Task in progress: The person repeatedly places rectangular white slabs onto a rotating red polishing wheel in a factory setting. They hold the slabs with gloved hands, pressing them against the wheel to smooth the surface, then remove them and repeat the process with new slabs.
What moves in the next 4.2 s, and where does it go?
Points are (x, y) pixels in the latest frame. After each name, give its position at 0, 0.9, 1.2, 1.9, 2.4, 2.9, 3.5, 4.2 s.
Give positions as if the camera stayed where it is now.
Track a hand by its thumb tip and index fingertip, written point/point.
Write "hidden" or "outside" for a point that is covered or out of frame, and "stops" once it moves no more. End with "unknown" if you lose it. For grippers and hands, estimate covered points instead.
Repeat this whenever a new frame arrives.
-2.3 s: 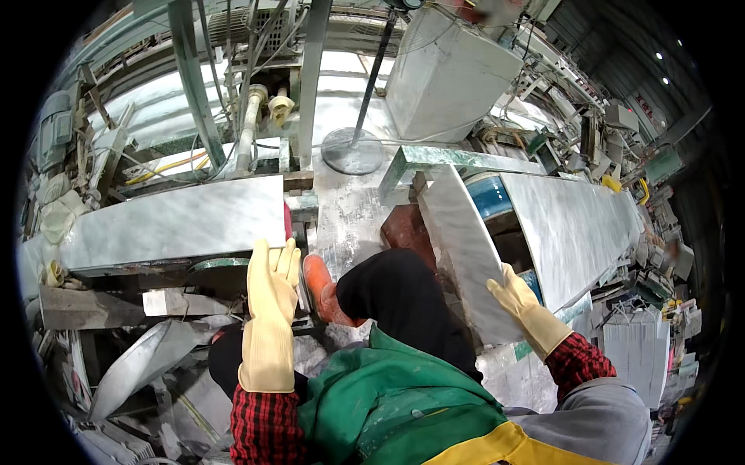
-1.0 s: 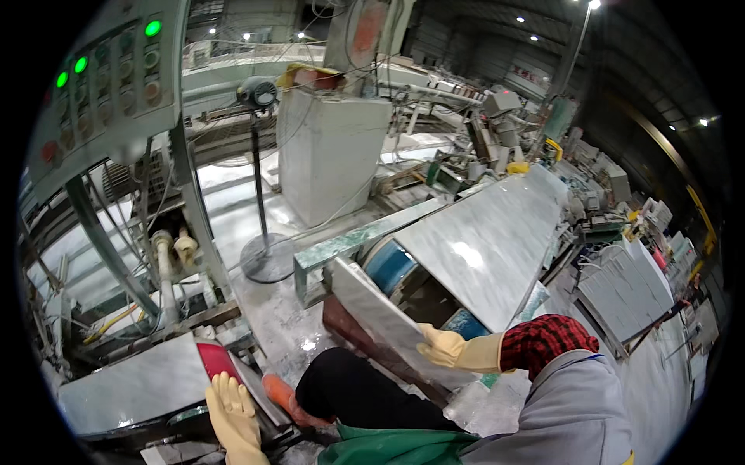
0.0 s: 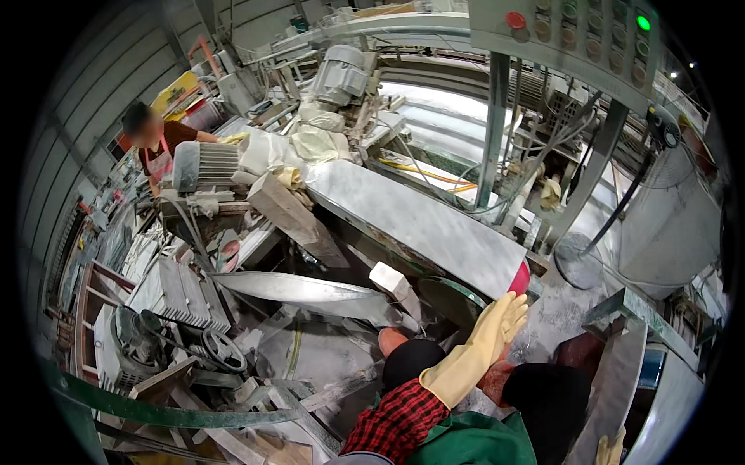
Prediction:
left hand: (505, 297)/(514, 293) (499, 296)/(507, 286) (501, 294)/(508, 289) (495, 288)/(499, 281) (498, 292)/(504, 281) (498, 292)/(505, 284) (503, 291)/(510, 284) (505, 291)/(512, 285)

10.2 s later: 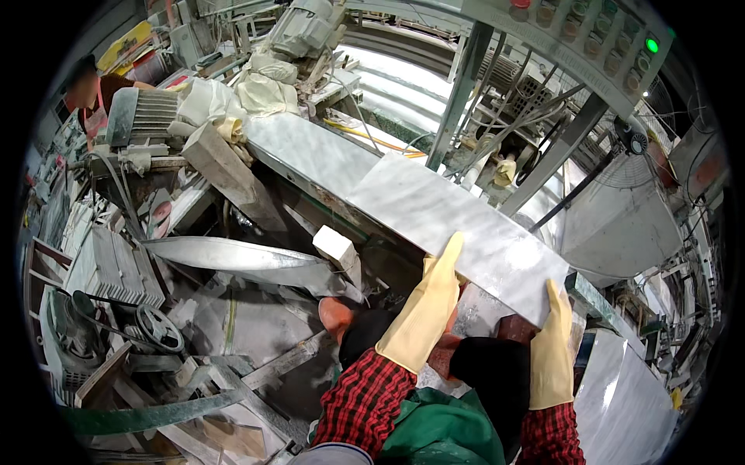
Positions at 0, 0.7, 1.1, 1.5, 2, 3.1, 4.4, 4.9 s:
white marble slab: (468, 232) (462, 236) (453, 233) (438, 230) (430, 230) (435, 227) (431, 220) (412, 214)
white marble slab: (605, 395) (605, 395) (605, 395) (605, 395) (605, 395) (596, 384) (594, 373) (576, 380)
left hand: (459, 234)/(457, 224) (452, 236)/(451, 231) (483, 268)/(481, 266) (505, 294)/(509, 294) (502, 291)/(503, 292) (481, 279)/(488, 283) (470, 275)/(475, 278) (477, 283)/(474, 298)
right hand: (551, 280)/(548, 272) (541, 276)/(540, 270) (526, 279)/(526, 274) (516, 276)/(517, 272) (543, 293)/(548, 284) (569, 407)/(576, 403) (565, 410)/(568, 405) (561, 412)/(565, 404)

